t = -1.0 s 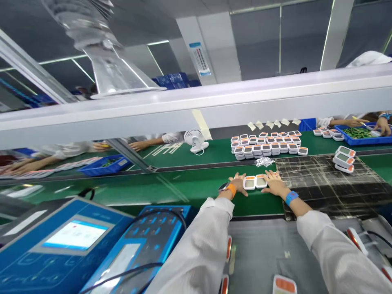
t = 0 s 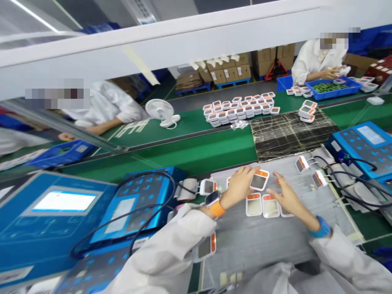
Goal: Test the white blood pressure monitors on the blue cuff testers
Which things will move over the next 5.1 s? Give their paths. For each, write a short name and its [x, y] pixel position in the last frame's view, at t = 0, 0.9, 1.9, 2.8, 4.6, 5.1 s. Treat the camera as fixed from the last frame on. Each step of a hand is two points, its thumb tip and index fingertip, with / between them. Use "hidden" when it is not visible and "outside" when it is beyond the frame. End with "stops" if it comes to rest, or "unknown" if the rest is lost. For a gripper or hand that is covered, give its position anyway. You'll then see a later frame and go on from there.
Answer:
white blood pressure monitor with orange buttons: [259, 180] [332, 201] [331, 201] [334, 203] [325, 201] [325, 201]
white blood pressure monitor with orange buttons: [287, 210] [289, 201] stops
left hand: [251, 186]/[261, 169] [328, 212]/[324, 194] [329, 213]/[327, 194] [333, 213]/[332, 194] unknown
right hand: [268, 190]/[269, 175] [338, 198]/[332, 196] [337, 199]/[333, 200] [341, 201]/[336, 205] [224, 184]/[214, 178] [223, 183]/[214, 180]

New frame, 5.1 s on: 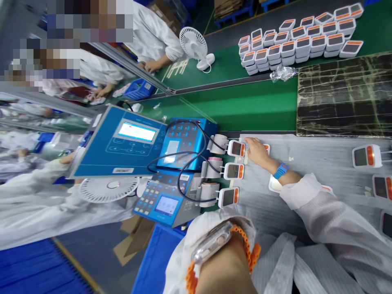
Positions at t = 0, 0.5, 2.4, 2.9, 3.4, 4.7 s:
white blood pressure monitor with orange buttons: [265, 149] [265, 149] [265, 149] [265, 149] [265, 149] [237, 147]
white blood pressure monitor with orange buttons: [237, 149] [237, 149] outside outside hidden hidden
white blood pressure monitor with orange buttons: [234, 171] [234, 171] outside outside hidden hidden
right hand: [250, 147]/[242, 141] [246, 152]/[240, 145] outside outside [280, 147]/[277, 142] [235, 139]/[233, 145]

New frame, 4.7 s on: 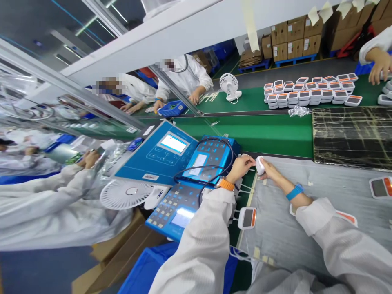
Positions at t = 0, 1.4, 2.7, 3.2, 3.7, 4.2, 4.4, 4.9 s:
white blood pressure monitor with orange buttons: [293, 208] [293, 208] [293, 208] [293, 208] [293, 208] [300, 202] [300, 201] [258, 191]
left hand: [255, 163]/[255, 163] [257, 170]/[256, 170] [258, 176]/[258, 158] [256, 174]/[263, 159] [245, 182]/[250, 176] [248, 186]/[251, 186] stops
right hand: [260, 158]/[256, 164] [259, 161]/[254, 166] [258, 179]/[263, 160] [261, 181]/[261, 161] [278, 188]/[276, 175] [295, 212]/[296, 191] [296, 211]/[297, 194] [258, 182]/[254, 186]

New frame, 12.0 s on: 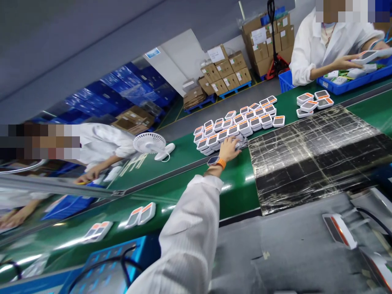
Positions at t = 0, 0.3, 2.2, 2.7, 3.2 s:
left hand: [240, 151]/[240, 140] [215, 167]/[219, 150] [248, 144]/[242, 142] [241, 146]/[244, 144] [189, 183]/[201, 173]

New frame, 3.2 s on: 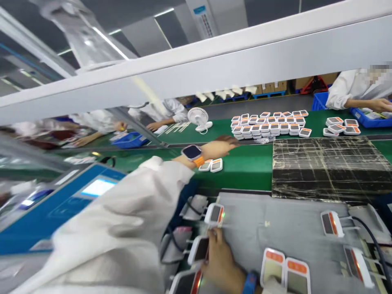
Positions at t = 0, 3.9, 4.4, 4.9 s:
left hand: [230, 151]/[239, 148] [227, 170]/[221, 159] [236, 174]/[236, 165] [236, 183]/[240, 169]

